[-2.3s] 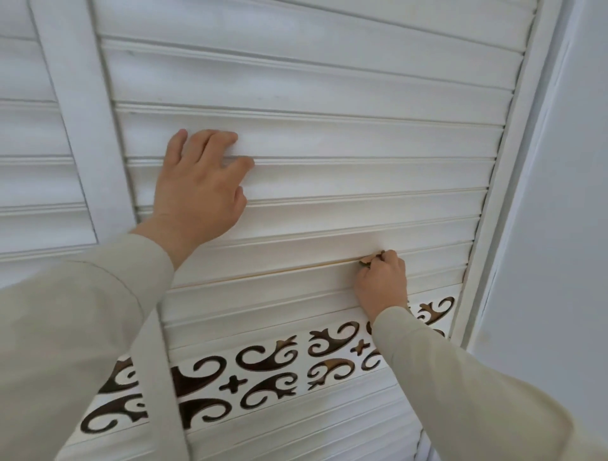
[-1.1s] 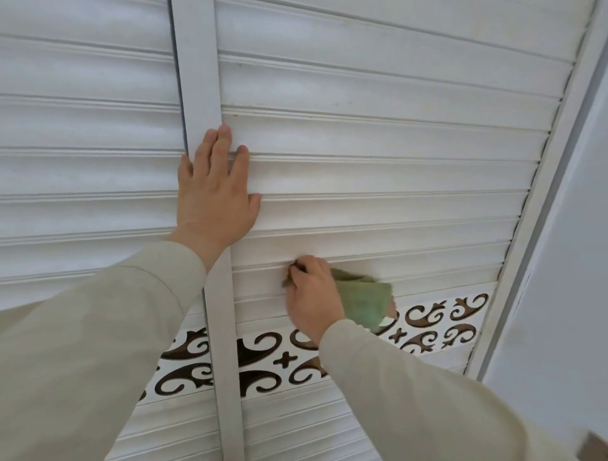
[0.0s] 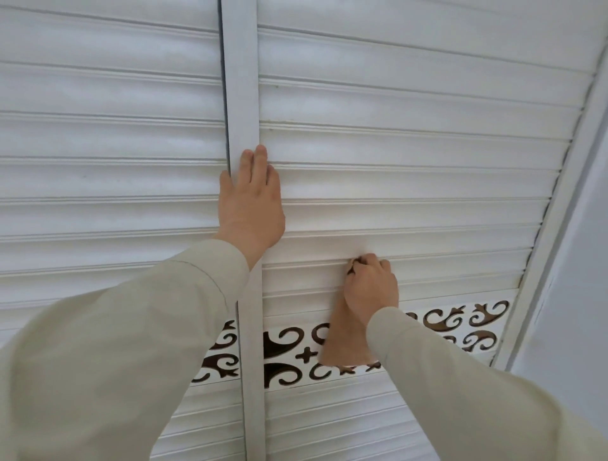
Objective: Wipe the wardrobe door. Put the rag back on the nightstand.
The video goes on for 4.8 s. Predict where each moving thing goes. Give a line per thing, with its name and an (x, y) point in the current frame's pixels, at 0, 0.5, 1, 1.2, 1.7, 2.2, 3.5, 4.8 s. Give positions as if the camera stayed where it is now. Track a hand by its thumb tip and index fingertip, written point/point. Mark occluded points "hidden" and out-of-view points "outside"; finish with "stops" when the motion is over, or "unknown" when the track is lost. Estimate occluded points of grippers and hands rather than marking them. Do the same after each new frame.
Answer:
green and orange rag: (346, 325) (409, 308) (495, 359) (498, 341) (495, 403) outside outside outside
left hand: (274, 202)/(265, 162) (341, 232)/(335, 209) (502, 289)/(480, 280) (512, 306)/(499, 298) (506, 346)/(500, 346) outside outside outside
right hand: (357, 274)/(353, 275) (415, 268)/(395, 263) (497, 276)/(485, 276) (511, 327)/(513, 334) (573, 451)/(564, 456) outside outside outside

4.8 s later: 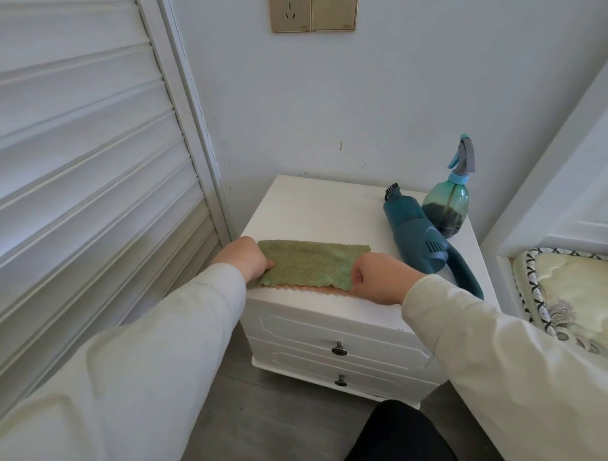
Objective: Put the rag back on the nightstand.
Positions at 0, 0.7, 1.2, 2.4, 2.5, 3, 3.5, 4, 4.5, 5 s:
green and orange rag: (310, 266) (334, 272) (334, 271) (335, 273) (335, 273) (335, 273) (335, 275) (309, 251) (283, 230) (277, 219)
teal handheld vacuum: (423, 241) (423, 241) (423, 241) (334, 202) (328, 197) (324, 185) stops
left hand: (274, 262)/(256, 263) (344, 240)/(334, 239) (322, 267)/(313, 255) (312, 209)/(315, 200) (305, 204)/(309, 197) (308, 203)/(303, 178) (302, 249)/(297, 251) (293, 234)/(292, 232) (267, 226)/(263, 210) (261, 218)/(258, 204)
right hand: (356, 287)/(364, 287) (367, 251)/(365, 269) (362, 278)/(368, 278) (359, 212)/(351, 201) (353, 204)/(345, 194) (349, 191)/(340, 185) (328, 254)/(332, 247) (305, 229)/(314, 226) (296, 210)/(310, 207) (289, 203)/(303, 198)

